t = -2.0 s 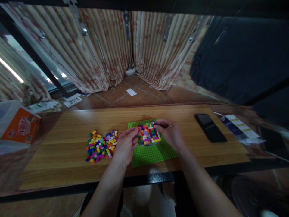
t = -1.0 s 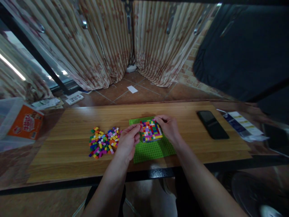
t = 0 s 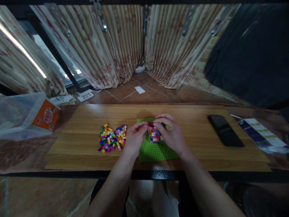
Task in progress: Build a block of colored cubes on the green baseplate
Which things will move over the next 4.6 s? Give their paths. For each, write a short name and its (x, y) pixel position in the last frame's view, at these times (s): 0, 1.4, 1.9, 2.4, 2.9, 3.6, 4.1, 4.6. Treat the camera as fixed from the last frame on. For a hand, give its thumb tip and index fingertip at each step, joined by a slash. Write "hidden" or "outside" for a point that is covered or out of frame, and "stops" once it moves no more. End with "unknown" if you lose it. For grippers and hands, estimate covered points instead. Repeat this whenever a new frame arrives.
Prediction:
magenta cube: hidden hidden hidden (141, 129) (154, 124) (149, 127) stops
left hand: (149, 126)/(148, 123) (150, 133)/(153, 127) (148, 130)/(148, 125) (130, 118)/(143, 116) (142, 122)/(142, 121) (148, 131)/(151, 125) stops
right hand: (155, 123)/(152, 124) (151, 126)/(148, 131) (151, 125)/(149, 126) (144, 132)/(142, 129) (156, 123)/(153, 123) (151, 126)/(149, 127) (156, 124)/(152, 123) (152, 122)/(152, 121)

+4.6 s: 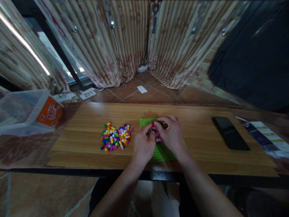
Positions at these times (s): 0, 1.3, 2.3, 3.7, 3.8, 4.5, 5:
pile of loose colored cubes: (116, 137) (116, 137) (115, 139) (118, 134) (118, 133) (119, 133) (119, 131)
left hand: (153, 131)/(155, 125) (132, 127)/(130, 120) (114, 132)/(112, 122) (116, 131)/(119, 126) stops
right hand: (156, 122)/(156, 121) (158, 141)/(160, 116) (112, 150)/(116, 131) (121, 136)/(121, 134) (120, 136)/(121, 133) (120, 134)/(121, 133) (119, 134)/(120, 132)

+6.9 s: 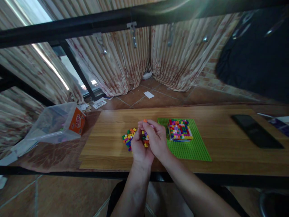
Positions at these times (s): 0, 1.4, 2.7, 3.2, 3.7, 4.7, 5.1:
handful of colored cubes: (145, 137) (129, 137) (125, 137) (135, 138) (122, 137) (129, 136) (125, 137)
small red cube: hidden (155, 146) hidden (138, 137) hidden hidden hidden
left hand: (141, 128)/(144, 124) (124, 128)/(127, 125) (121, 128)/(123, 124) (130, 130)/(133, 127) (117, 131)/(118, 126) (124, 129)/(125, 126) (121, 128)/(123, 129)
right hand: (143, 124)/(138, 125) (153, 135)/(152, 134) (152, 144)/(152, 144) (138, 139)/(136, 138) (144, 143)/(142, 140) (147, 134)/(145, 134) (147, 144)/(146, 145)

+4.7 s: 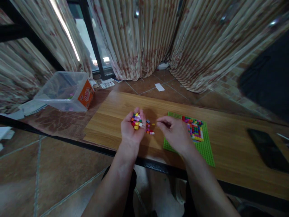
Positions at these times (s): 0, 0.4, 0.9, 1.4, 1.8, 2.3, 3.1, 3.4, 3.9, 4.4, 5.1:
handful of colored cubes: (137, 121) (134, 122) (156, 131) (165, 133) (172, 133) (174, 132) (170, 126) (171, 127) (174, 129) (175, 130) (179, 129)
pale pink cube: (152, 133) (151, 133) (164, 119) (172, 122) (182, 122) (201, 119) (188, 119) (188, 120) (187, 119) (187, 119) hidden
pink cube: hidden hidden hidden hidden hidden hidden (173, 117) (175, 118) (178, 120) (179, 120) (182, 119)
left hand: (133, 113)/(136, 110) (131, 112)/(134, 113) (156, 116)/(160, 123) (172, 122)/(169, 126) (181, 120)/(176, 127) (175, 122)/(180, 124) (171, 117)/(176, 118) (173, 118)/(177, 119) (179, 119)/(180, 121) (179, 119)/(180, 121) (185, 117)/(180, 123)
right hand: (157, 124)/(154, 124) (152, 134)/(150, 135) (167, 120)/(160, 117) (171, 123)/(167, 118) (179, 123)/(174, 123) (200, 121)/(193, 120) (186, 120)/(186, 119) (186, 120)/(185, 118) (185, 119)/(185, 117) (184, 119)/(184, 117) (183, 119)/(179, 119)

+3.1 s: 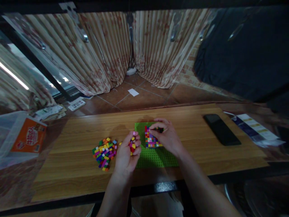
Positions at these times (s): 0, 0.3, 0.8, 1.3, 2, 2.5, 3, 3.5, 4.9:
handful of colored cubes: (133, 145) (134, 146) (137, 147) (138, 147) (140, 147) (137, 146) (141, 148) (143, 148) (140, 146)
pink cube: (135, 133) (136, 134) (139, 135) (140, 135) (140, 134) (153, 131) (151, 131) (151, 131) hidden
left hand: (133, 133)/(136, 135) (135, 134)/(138, 135) (140, 133)/(141, 135) (140, 133)/(142, 135) (142, 133)/(142, 138) (137, 133)/(140, 135) (140, 136)/(144, 137) (141, 136)/(146, 139) (142, 135)/(143, 137)
right hand: (150, 130)/(149, 129) (149, 130)/(150, 127) (149, 130)/(149, 127) (148, 130)/(148, 126) (142, 134)/(138, 136) (154, 130)/(154, 132) (151, 130)/(152, 130) (151, 131)/(153, 130) (145, 135)/(143, 134)

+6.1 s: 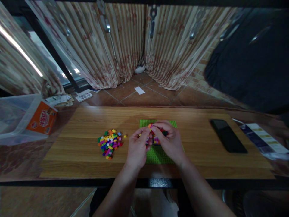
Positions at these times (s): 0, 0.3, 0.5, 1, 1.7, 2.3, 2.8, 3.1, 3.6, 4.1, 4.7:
bright pink cube: (151, 127) (151, 127) (153, 126) (161, 126) (159, 128) hidden hidden hidden hidden hidden hidden
orange cube: (149, 126) (149, 126) (149, 126) (147, 125) (148, 126) (151, 126) (153, 128) (154, 127) (163, 127) (161, 127) hidden
right hand: (153, 127)/(150, 128) (153, 128)/(149, 129) (155, 128)/(152, 127) (163, 127)/(161, 128) (159, 128)/(161, 122) (160, 125)/(160, 119) (154, 128)/(151, 129) (154, 128)/(151, 129) (164, 127)/(164, 127) (161, 127)/(162, 122) (162, 125)/(162, 120)

